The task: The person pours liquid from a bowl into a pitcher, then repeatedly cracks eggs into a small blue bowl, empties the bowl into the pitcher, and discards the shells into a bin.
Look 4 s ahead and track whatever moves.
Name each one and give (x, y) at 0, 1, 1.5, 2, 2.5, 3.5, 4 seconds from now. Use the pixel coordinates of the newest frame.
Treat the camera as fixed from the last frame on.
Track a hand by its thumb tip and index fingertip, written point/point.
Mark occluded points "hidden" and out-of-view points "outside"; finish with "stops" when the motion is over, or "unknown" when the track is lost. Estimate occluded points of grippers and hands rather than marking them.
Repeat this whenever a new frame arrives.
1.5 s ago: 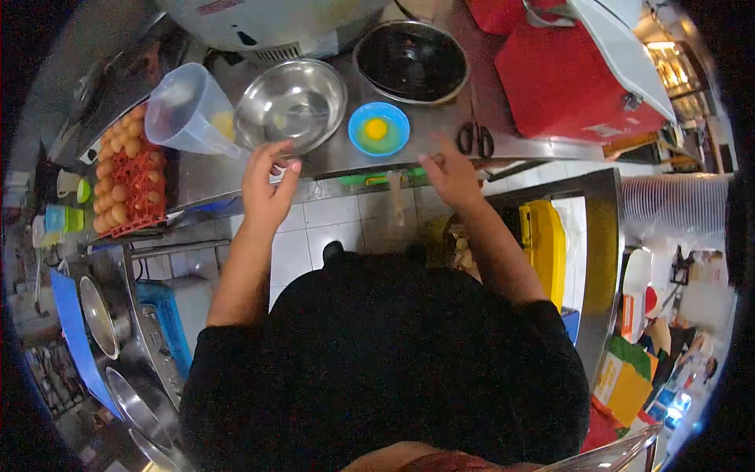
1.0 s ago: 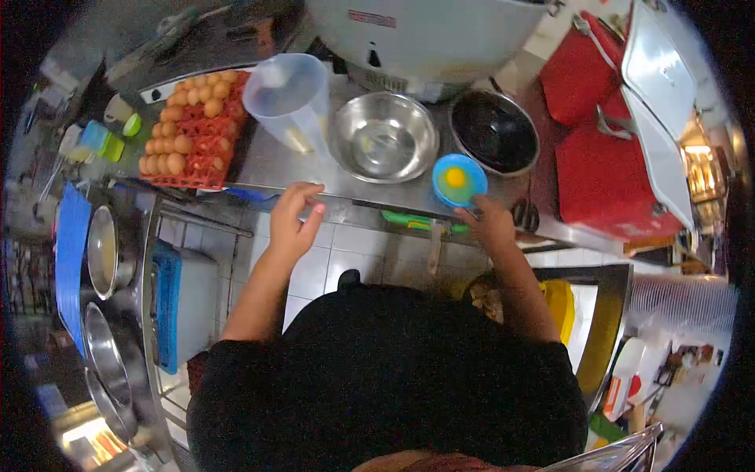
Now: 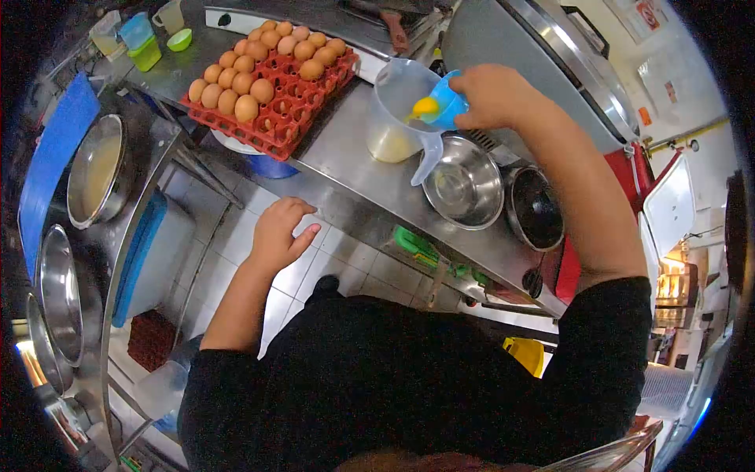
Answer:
small blue bowl: (445, 101) (515, 152) (511, 256) (509, 243) stops
trash bin with yellow lid: (523, 354) (523, 354) (523, 354) (523, 354) (494, 359) (456, 363) (426, 346)
left hand: (318, 228)/(311, 213) (249, 137)/(245, 124) (384, 190)/(388, 181) (419, 246)/(418, 243) (432, 304)/(424, 311) (426, 323)/(426, 337) (381, 316)/(387, 330)
right hand: (468, 120)/(463, 93) (514, 190)/(532, 184) (506, 278)/(517, 275) (522, 293)/(541, 285) (510, 395)/(533, 395) (421, 440)/(429, 440) (405, 425)/(414, 425)

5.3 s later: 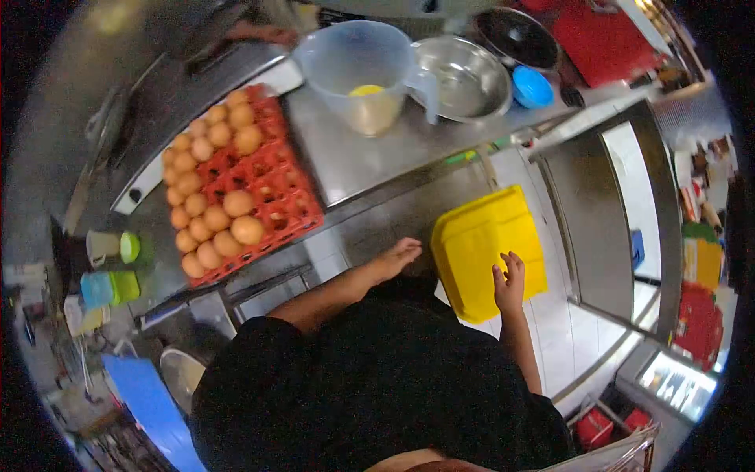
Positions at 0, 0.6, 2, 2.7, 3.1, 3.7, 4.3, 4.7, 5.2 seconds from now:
shiny steel bowl: (460, 79) (460, 79) (460, 79) (492, 110) (496, 126) (130, 250) (152, 253) (154, 246) (154, 246)
left hand: (419, 252)/(420, 245) (246, 212)/(221, 185) (312, 130)/(314, 76) (313, 238)/(297, 201) (132, 295)/(138, 274) (152, 418)/(125, 399) (164, 402)/(134, 381) (198, 286)/(167, 268) (219, 267)/(193, 251)
right hand: (496, 269)/(504, 256) (494, 239)/(500, 224) (517, 118)/(525, 111) (516, 165)/(530, 151) (557, 211)/(569, 187) (156, 243)/(142, 231) (171, 241)/(163, 229) (129, 240)/(123, 222) (420, 70)/(405, 54)

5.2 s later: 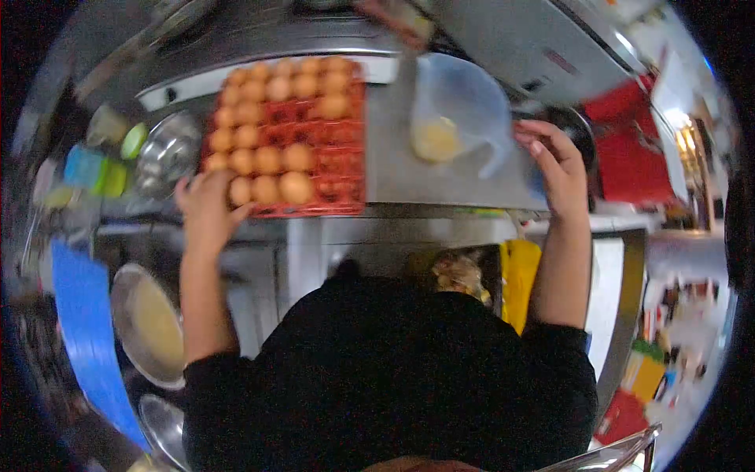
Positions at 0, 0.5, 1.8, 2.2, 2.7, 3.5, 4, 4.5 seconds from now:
clear plastic pitcher: (458, 112) (458, 112) (452, 112) (441, 108) stops
black-handled scissors: (591, 199) (591, 199) (591, 199) (591, 199) (587, 195) (600, 226) (532, 229) (535, 233)
brown egg: (241, 190) (222, 189) (425, 221) (420, 225) (440, 236) (497, 213) (509, 195) (507, 193)
left hand: (248, 206)/(230, 178) (235, 197)/(218, 172) (433, 226)/(440, 209) (424, 232)/(435, 212) (456, 256)/(455, 224) (511, 237)/(511, 206) (520, 217)/(518, 187) (516, 212)/(514, 184)
right hand: (532, 145)/(525, 126) (590, 208)/(590, 211) (470, 175)/(482, 164) (499, 183)/(503, 175) (585, 203)/(591, 204) (599, 234)/(590, 237) (530, 249)/(522, 248) (531, 247)/(522, 244)

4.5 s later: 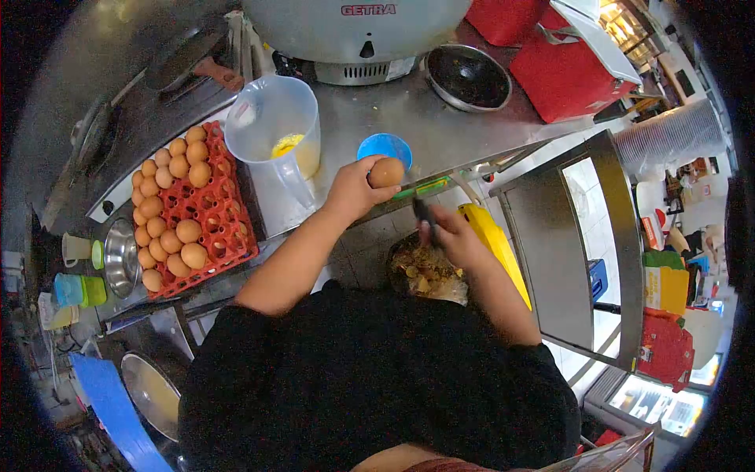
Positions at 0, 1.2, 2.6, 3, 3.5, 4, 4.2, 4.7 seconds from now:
black-handled scissors: (419, 206) (454, 153) stops
brown egg: (386, 173) (381, 158) (381, 154) (378, 153) (379, 155) (380, 154) (381, 151) (385, 151)
left hand: (396, 191)/(386, 162) (382, 175)/(383, 141) (376, 163)/(386, 137) (377, 163)/(382, 137) (378, 163)/(381, 141) (379, 164)/(385, 141) (378, 161)/(383, 139) (379, 160)/(389, 134)
right hand: (423, 222)/(416, 223) (388, 149)/(385, 151) (382, 148)/(383, 152) (387, 145)/(382, 148) (385, 154)/(383, 152) (383, 153)/(382, 156) (386, 150)/(383, 154) (388, 159)/(393, 141)

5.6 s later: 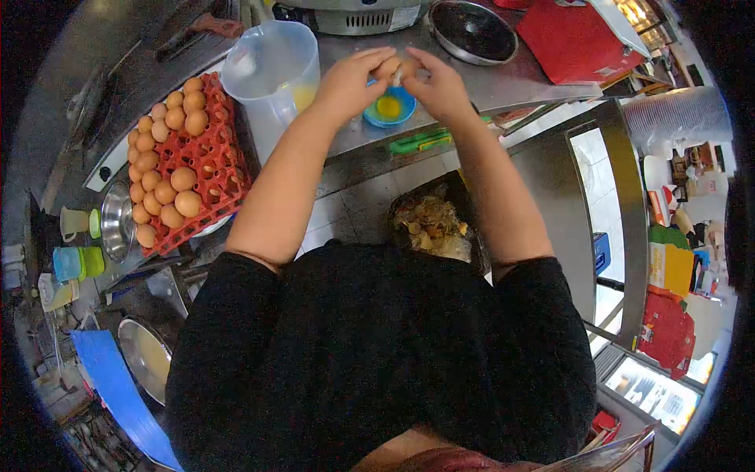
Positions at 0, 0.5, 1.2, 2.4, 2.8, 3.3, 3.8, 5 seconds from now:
small blue bowl: (388, 106) (388, 106) (388, 106) (347, 29) (245, 40) (245, 27) (394, 63) (385, 97)
brown egg: (395, 67) (438, 113) hidden hidden hidden hidden hidden hidden
brown egg: (188, 203) (188, 203) (188, 203) (186, 203) (185, 204) (174, 204) (236, 199) (391, 168)
left hand: (387, 81)/(391, 51) (438, 130)/(437, 97) (351, 161)/(355, 120) (192, 217)/(172, 199) (192, 219)/(169, 200) (183, 214)/(160, 202) (244, 219)/(230, 179) (383, 162)/(392, 165)
right hand: (406, 79)/(411, 51) (455, 120)/(439, 111) (447, 171)/(453, 164) (398, 28)/(400, 32) (296, 22)/outside (290, 10)/outside (418, 70)/(420, 67) (385, 183)/(393, 155)

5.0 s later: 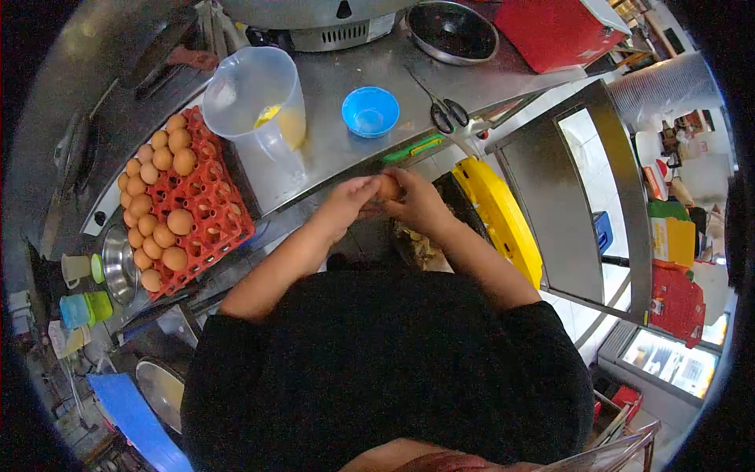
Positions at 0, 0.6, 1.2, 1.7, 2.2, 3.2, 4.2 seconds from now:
brown egg: (387, 186) (433, 132) (429, 125) (398, 89) (364, 102) (368, 99) (376, 89)
left hand: (378, 182)/(387, 183) (356, 188)/(362, 183) (354, 190)/(361, 181) (390, 113)/(380, 74) (365, 105)/(356, 92) (370, 107)/(362, 91) (378, 97)/(370, 68)
right hand: (383, 202)/(388, 173) (424, 139)/(441, 120) (426, 132)/(439, 113) (408, 67)/(396, 81) (369, 97)/(366, 95) (371, 110)/(371, 90) (389, 94)/(386, 69)

